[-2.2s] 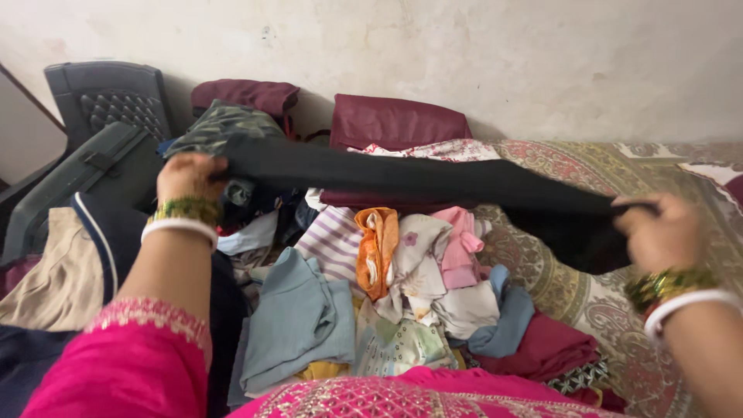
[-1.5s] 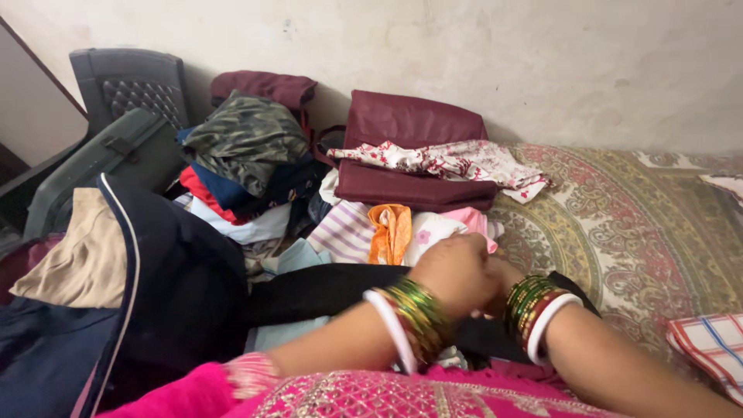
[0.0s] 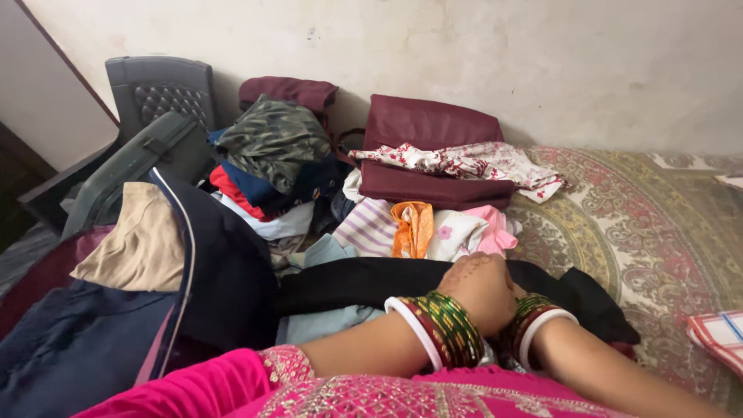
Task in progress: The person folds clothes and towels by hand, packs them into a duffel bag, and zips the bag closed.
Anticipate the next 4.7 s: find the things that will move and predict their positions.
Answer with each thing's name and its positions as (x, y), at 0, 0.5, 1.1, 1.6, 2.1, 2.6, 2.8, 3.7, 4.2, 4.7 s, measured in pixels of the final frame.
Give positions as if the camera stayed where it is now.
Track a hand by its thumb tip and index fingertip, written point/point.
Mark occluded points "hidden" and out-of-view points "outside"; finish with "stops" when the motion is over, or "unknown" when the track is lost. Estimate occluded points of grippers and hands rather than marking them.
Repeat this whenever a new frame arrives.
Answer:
black garment: (418, 282) (418, 282) (417, 292) (442, 300) (489, 290) (544, 313) (524, 320) (368, 305) (375, 300) (426, 306)
left hand: (508, 293)/(504, 292) (473, 303)/(472, 301) (344, 294)/(337, 293) (327, 276)/(316, 280) (544, 332)/(559, 292) (455, 299)/(425, 291) (455, 299)/(448, 312) (257, 318)/(266, 273) (258, 277)/(253, 274) (389, 248)/(382, 232)
right hand: (463, 278)/(469, 280) (426, 299)/(437, 298) (434, 286)/(454, 285) (492, 282)/(496, 265) (565, 249)/(543, 264) (616, 287)/(623, 269) (595, 304)/(607, 289) (441, 328)/(445, 309) (493, 292)/(496, 299) (484, 285)/(479, 293)

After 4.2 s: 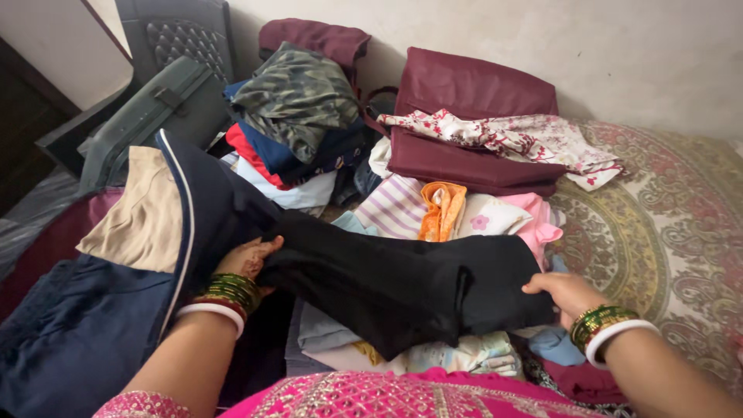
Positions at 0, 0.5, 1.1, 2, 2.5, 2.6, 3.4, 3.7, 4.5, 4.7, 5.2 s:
black garment: (401, 284) (457, 300) (453, 299) (463, 292) (452, 258) (427, 236) (81, 202) (150, 184) (126, 195) (125, 202) (155, 183)
navy duffel bag with maroon lining: (157, 273) (157, 273) (157, 273) (157, 273) (157, 273) (157, 273) (157, 273) (157, 273) (173, 284) (170, 285) (169, 280)
left hand: (281, 248)/(275, 242) (425, 235)/(416, 215) (400, 261)/(395, 238) (463, 356)/(440, 304) (409, 236)/(416, 226) (378, 203)/(412, 214) outside/(14, 107) (129, 124)/(83, 91) (233, 195)/(164, 142) (197, 179)/(137, 149) (254, 225)/(259, 182)
right hand: (530, 289)/(532, 296) (523, 283)/(515, 289) (510, 300)/(534, 287) (502, 303)/(527, 317) (471, 265)/(454, 242) (453, 255)/(425, 217) (107, 215)/(94, 185) (147, 193)/(164, 143) (232, 207)/(258, 215) (232, 199)/(254, 216) (210, 192)/(226, 209)

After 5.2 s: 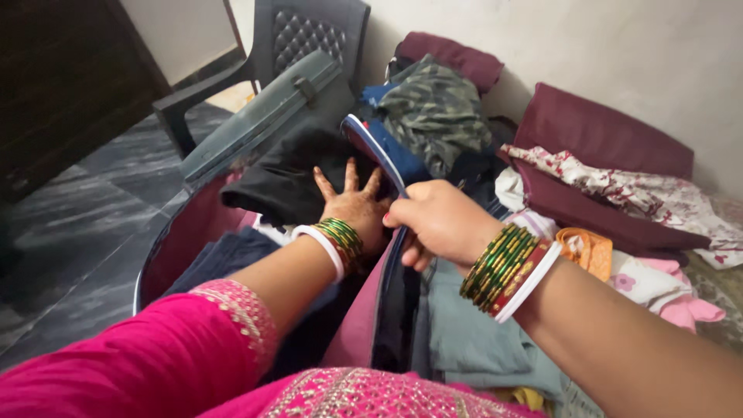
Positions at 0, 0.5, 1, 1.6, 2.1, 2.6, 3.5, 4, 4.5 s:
black garment: (302, 174) (338, 209) (340, 197) (295, 180) (284, 178) (279, 174) hidden hidden hidden
navy duffel bag with maroon lining: (308, 279) (311, 270) (309, 271) (291, 274) (291, 274) (299, 257) (254, 221) stops
left hand: (385, 239)/(394, 195) (366, 163)/(360, 148) (337, 195)/(314, 132) (385, 216)/(393, 170) (372, 217)/(391, 190) (383, 153)/(376, 136) outside outside outside
right hand: (392, 207)/(395, 226) (391, 207)/(397, 222) (386, 212)/(394, 228) (392, 273)/(388, 261) (407, 286)/(398, 284) (488, 293)/(470, 288) outside outside outside

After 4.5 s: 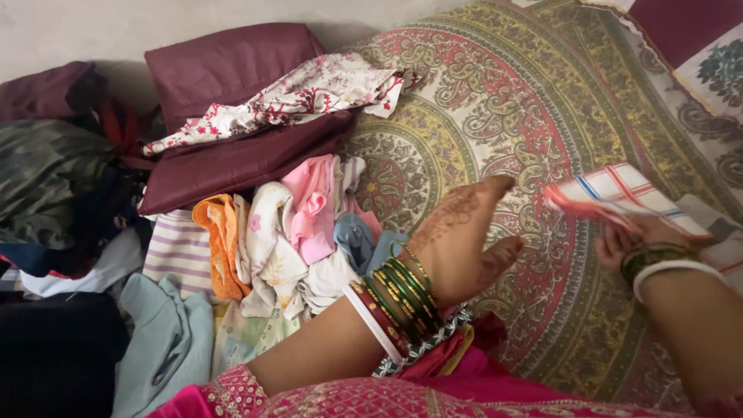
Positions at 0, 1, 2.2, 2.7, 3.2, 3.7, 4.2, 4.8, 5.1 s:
white towels with red and blue checks: (621, 200) (485, 220) (445, 234) (455, 240) (351, 255) outside outside outside outside
cream towel with purple stripes: (711, 226) (711, 226) (711, 226) (618, 249) (487, 187) (286, 247) (97, 324) outside outside
off-white cloth with red checks: (727, 258) (737, 273) (664, 313) hidden hidden hidden hidden hidden hidden
left hand: (522, 242)/(512, 174) (449, 211)/(458, 214) (414, 218)/(425, 218) (425, 224)/(435, 223) (322, 226)/(329, 222) outside outside outside outside
right hand: (637, 218)/(627, 224) (630, 301)/(637, 275) (670, 266)/(721, 259) (623, 251)/(646, 259) (513, 167)/(522, 149) (280, 214)/(281, 194) (59, 303)/(73, 275) outside outside

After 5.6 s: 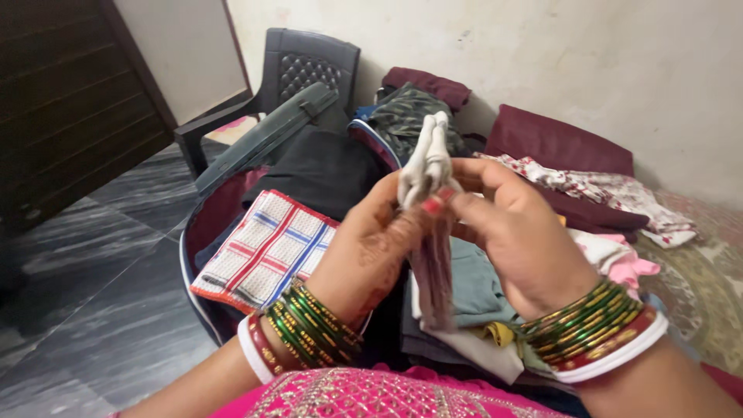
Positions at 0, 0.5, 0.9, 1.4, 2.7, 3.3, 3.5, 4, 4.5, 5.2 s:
navy duffel bag with maroon lining: (296, 250) (296, 250) (296, 250) (296, 250) (296, 250) (296, 250) (341, 269) (332, 267) (335, 265) (300, 254)
cream towel with purple stripes: (430, 203) (437, 241) (444, 274) outside (291, 196) (298, 173) (309, 177) (297, 176) stops
left hand: (439, 216)/(436, 174) (301, 150)/(334, 164) (316, 158)/(349, 169) outside/(448, 392) (288, 150)/(291, 160) (299, 158)/(294, 155) (262, 211)/(239, 193) (271, 217)/(287, 214) (317, 194)/(313, 208) (217, 232)/(216, 249)
right hand: (457, 181)/(435, 172) (568, 184)/(547, 173) (579, 217)/(548, 206) (456, 378)/(445, 328) (350, 183)/(352, 169) (297, 203)/(312, 167) (304, 203)/(325, 164) (307, 207)/(326, 167) (324, 209)/(338, 176) (381, 270)/(397, 296)

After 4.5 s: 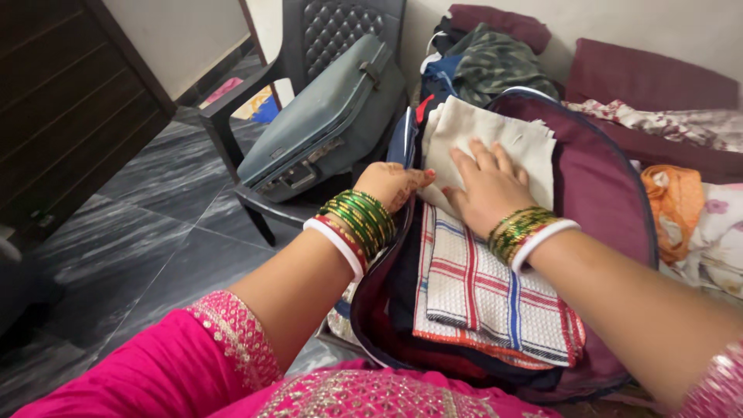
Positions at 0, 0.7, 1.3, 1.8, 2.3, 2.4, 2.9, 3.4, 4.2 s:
navy duffel bag with maroon lining: (499, 261) (455, 253) (437, 249) (444, 253) (461, 261) (466, 256) (480, 251) (477, 247) (444, 244)
left hand: (430, 173)/(420, 189) (345, 238)/(346, 259) (423, 286)/(403, 280) (426, 276)/(390, 284) (455, 306)/(395, 258) (453, 308)/(392, 255) (445, 294)/(404, 254) (417, 266)/(389, 238) (428, 339)/(375, 296)
right hand: (448, 192)/(456, 149) (566, 262)/(583, 289) (430, 286)/(454, 284) (415, 307)/(442, 281) (459, 330)/(429, 315) (474, 332)/(427, 313) (520, 194)/(487, 157) (508, 190)/(493, 173) (425, 237)/(416, 229)

